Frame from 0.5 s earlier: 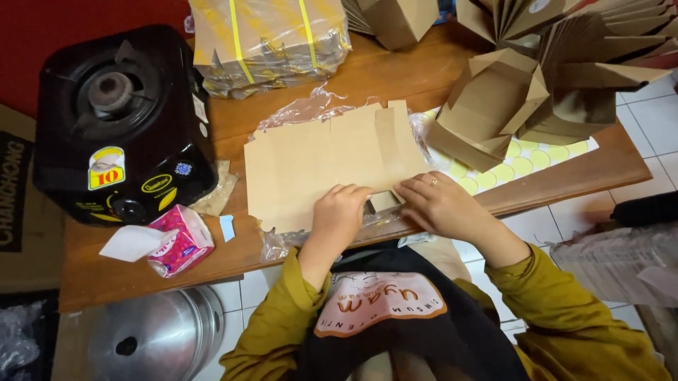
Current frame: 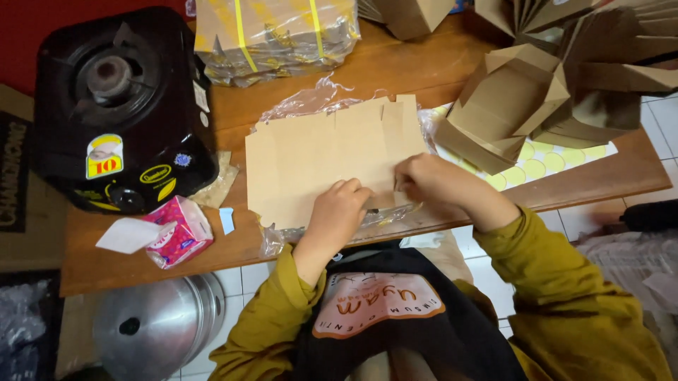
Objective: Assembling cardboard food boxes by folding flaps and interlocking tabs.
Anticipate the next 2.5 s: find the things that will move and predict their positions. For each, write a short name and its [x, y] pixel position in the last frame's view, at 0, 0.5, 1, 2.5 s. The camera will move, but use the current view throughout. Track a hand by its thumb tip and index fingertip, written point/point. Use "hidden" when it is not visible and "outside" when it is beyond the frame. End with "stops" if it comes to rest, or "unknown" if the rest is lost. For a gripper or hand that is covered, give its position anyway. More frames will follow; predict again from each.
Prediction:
flat brown cardboard box blank: [334, 161] [340, 161] [338, 149] [528, 218]
left hand: [362, 210]/[369, 200] [375, 200]/[380, 196] [385, 187]/[379, 167] [494, 177]/[538, 148]
right hand: [404, 192]/[403, 187] [399, 204]/[395, 193] [394, 192]/[390, 162] [539, 182]/[550, 158]

